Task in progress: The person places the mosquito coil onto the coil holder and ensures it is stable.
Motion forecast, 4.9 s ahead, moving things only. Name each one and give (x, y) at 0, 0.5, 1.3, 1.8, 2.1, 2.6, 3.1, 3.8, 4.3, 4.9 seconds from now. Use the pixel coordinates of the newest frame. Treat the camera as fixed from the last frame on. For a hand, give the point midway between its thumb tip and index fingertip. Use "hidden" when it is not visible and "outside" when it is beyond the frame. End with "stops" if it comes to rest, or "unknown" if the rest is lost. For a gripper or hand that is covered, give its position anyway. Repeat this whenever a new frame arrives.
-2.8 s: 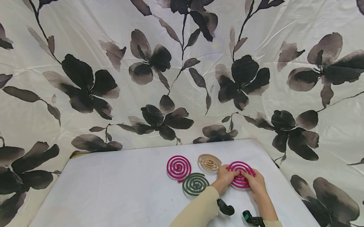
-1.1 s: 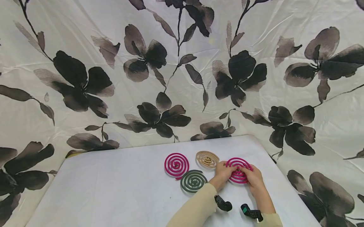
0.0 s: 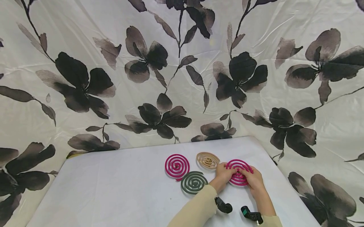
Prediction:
left hand: (228, 167) (228, 167) (228, 167) (227, 170) (226, 172) (223, 178) (221, 184) (217, 196) (207, 203) (177, 195)
right hand: (236, 166) (236, 167) (236, 168) (235, 168) (236, 167) (237, 170) (241, 175) (245, 181) (235, 175) (221, 174)

